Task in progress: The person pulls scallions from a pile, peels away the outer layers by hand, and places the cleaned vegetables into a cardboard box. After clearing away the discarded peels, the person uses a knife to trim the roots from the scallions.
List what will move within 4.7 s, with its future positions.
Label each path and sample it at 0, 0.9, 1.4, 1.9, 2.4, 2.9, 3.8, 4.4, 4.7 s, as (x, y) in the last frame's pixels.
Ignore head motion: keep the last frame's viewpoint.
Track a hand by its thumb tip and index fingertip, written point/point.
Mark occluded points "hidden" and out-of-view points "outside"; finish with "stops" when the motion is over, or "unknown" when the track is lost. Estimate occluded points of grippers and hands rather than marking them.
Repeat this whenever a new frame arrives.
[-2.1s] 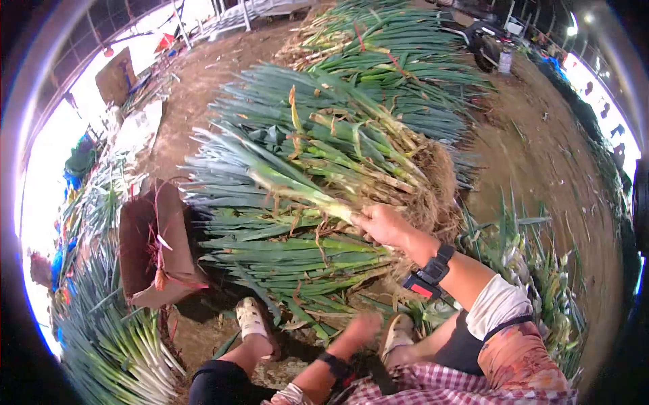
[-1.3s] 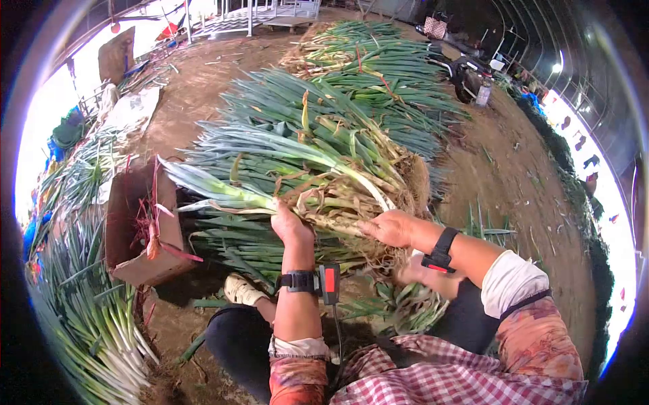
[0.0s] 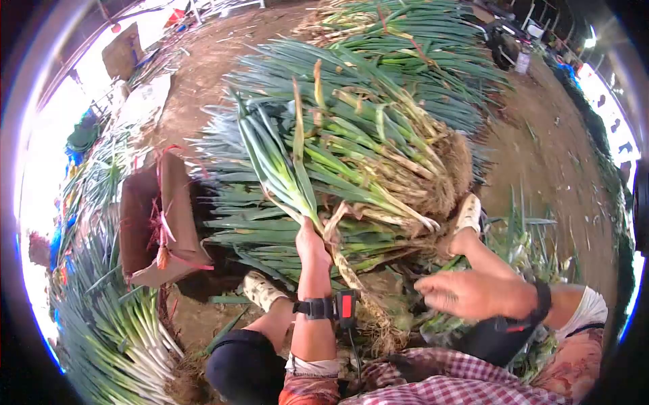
thick scallion: (307, 211) (340, 236) (335, 241) (336, 242) (314, 238) (317, 228) (313, 250) (301, 250) (270, 242)
left hand: (301, 215)/(317, 214) (373, 306)/(376, 308) (330, 243)/(339, 241) (353, 278)/(358, 283) (308, 236)/(314, 234) (384, 314)/(383, 318) (330, 263)/(328, 274) (368, 292)/(360, 287) (316, 266)/(322, 276)
right hand: (430, 302)/(423, 289) (403, 311)/(390, 318) (410, 319)/(392, 329) (409, 317)/(395, 327) (389, 330)/(394, 311) (394, 312)/(390, 319) (387, 328)/(387, 309) (376, 309)/(376, 308) (380, 311)/(380, 309)

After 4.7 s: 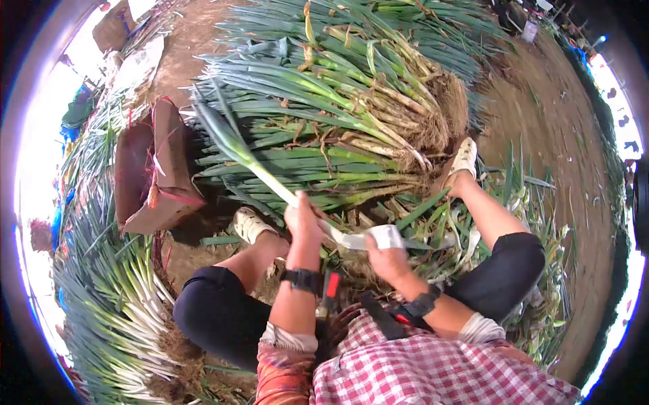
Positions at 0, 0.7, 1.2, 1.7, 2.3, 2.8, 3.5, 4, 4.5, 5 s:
thick scallion: (256, 167) (254, 177) (202, 136) (224, 154) (225, 166) stops
slender scallion with curved stem: (340, 109) (340, 109) (340, 109) (337, 100) (304, 141) (293, 176) (290, 174) (200, 147) (190, 125) (187, 134)
thin scallion: hidden hidden hidden (337, 127) (321, 150) (320, 164) (317, 159) (330, 160) stops
left hand: (301, 189)/(307, 200) (283, 190)/(290, 193) (231, 156)/(237, 160) (278, 177)/(280, 176) (317, 163)/(329, 171) (309, 192)/(320, 187) (307, 200)/(313, 197) (206, 147)/(216, 145) (208, 141)/(218, 136) (203, 146)/(216, 137)
right hand: (366, 238)/(367, 238) (354, 217)/(347, 207) (413, 252)/(421, 236) (394, 143)/(400, 136) (372, 223)/(378, 224) (368, 249)/(372, 237) (366, 231)/(363, 243) (397, 252)/(397, 244) (262, 196)/(272, 177) (262, 182)/(260, 194)

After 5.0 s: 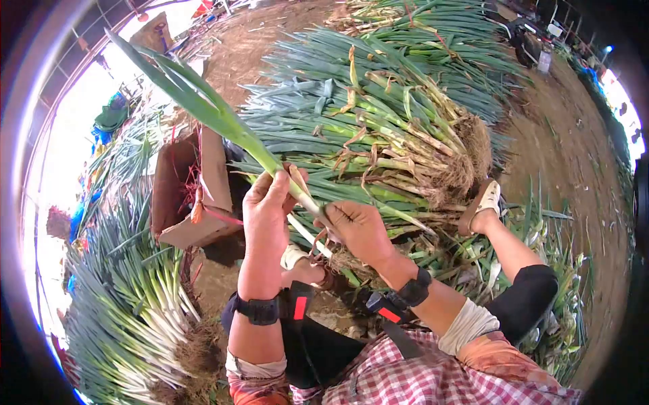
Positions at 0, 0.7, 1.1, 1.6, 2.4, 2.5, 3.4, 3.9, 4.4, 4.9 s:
thick scallion: (292, 220) (292, 220) (292, 220) (292, 220) (292, 220) (292, 220) (292, 220) (268, 197) (227, 154) (56, 301)
slender scallion with curved stem: (266, 160) (218, 198) (212, 212) (241, 169) (259, 189) (258, 190) (116, 100) hidden hidden hidden
left hand: (281, 173)/(291, 167) (181, 179)/(200, 171) (169, 183)/(185, 173) (244, 163)/(247, 165) (299, 220)/(294, 227) (290, 226)/(301, 228) (148, 136)/(130, 130) (302, 215)/(303, 220) (280, 198)/(268, 186) (95, 291)/(95, 296)
right hand: (328, 209)/(323, 219) (408, 271)/(415, 268) (450, 268)/(453, 259) (309, 234)/(309, 234) (323, 247)/(328, 247) (321, 245)/(326, 243) (197, 116)/(213, 86) (376, 284)/(382, 281) (371, 299)/(374, 291) (369, 307)/(374, 300)

